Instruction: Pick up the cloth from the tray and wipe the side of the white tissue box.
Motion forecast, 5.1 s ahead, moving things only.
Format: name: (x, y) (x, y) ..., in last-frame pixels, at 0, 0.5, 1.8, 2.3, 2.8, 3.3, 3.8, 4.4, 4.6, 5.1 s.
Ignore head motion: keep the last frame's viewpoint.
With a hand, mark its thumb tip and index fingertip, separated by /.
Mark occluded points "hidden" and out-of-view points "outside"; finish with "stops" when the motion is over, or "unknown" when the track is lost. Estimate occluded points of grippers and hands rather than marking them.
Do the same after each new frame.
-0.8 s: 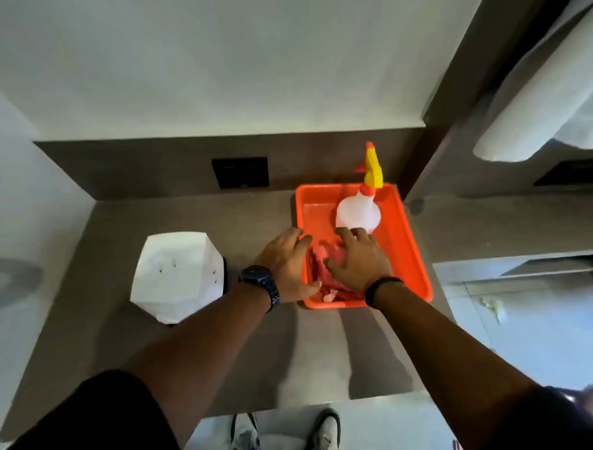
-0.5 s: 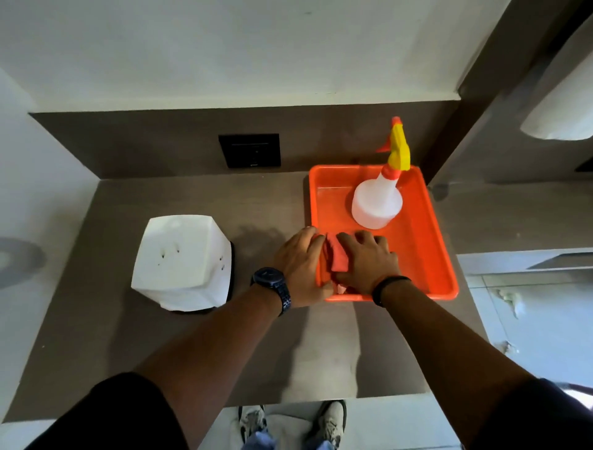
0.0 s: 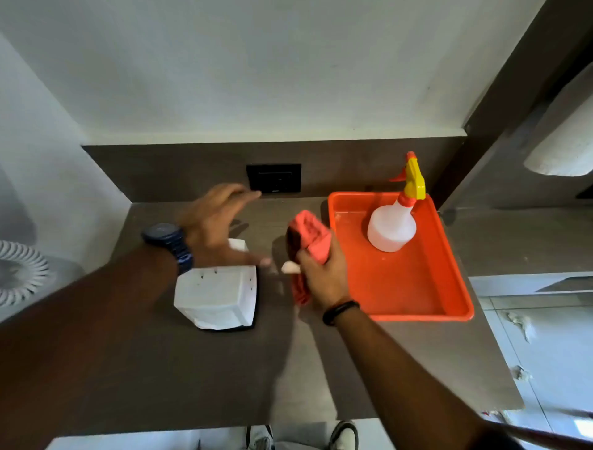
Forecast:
red cloth: (309, 247) (244, 268) (244, 262) (243, 267) (249, 250) (217, 247) (204, 262) (218, 252) (206, 249) (296, 244)
white tissue box: (218, 289) (216, 284) (216, 285) (215, 285) (216, 284) (207, 285) (195, 287) (203, 285) (203, 284) (229, 278)
left hand: (270, 260)/(258, 191) (224, 314)/(231, 236) (228, 314)/(235, 234) (229, 313)/(234, 238) (227, 310)/(232, 235) (213, 314)/(198, 223) (212, 312)/(182, 213) (213, 312)/(180, 213) (214, 309)/(178, 216) (236, 317)/(237, 219)
right hand: (300, 258)/(303, 229) (248, 254)/(252, 251) (243, 255)/(246, 241) (245, 260)/(244, 250) (249, 246)/(249, 238) (226, 239)/(220, 228) (190, 283)/(198, 261) (217, 262)/(222, 240) (201, 251)/(206, 237) (302, 228)/(302, 217)

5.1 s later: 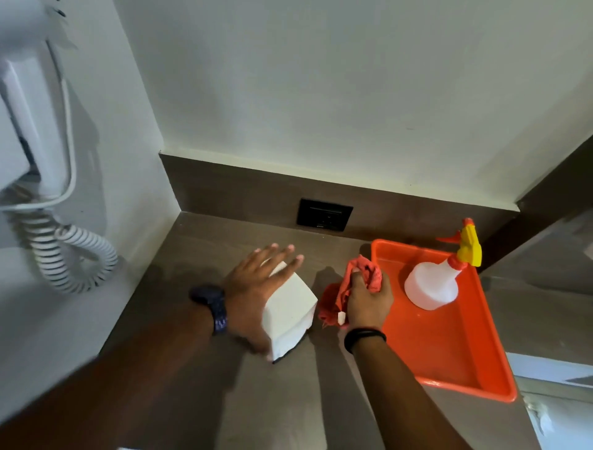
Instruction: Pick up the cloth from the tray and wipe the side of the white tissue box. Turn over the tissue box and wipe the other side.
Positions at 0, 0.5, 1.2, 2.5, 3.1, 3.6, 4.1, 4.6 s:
red cloth: (351, 288) (348, 298) (284, 284) (278, 298) (281, 287) (278, 299) (278, 301) (279, 309)
white tissue box: (283, 309) (246, 297) (251, 302) stops
left hand: (278, 349)/(298, 252) (278, 304)/(232, 249) (264, 334)/(269, 257) stops
right hand: (354, 271)/(358, 261) (352, 277)/(357, 270) (279, 277)/(272, 273) (278, 282)/(270, 277) (280, 273)/(272, 273) (280, 285)/(271, 285) (280, 282)/(269, 282) (282, 289)/(274, 287)

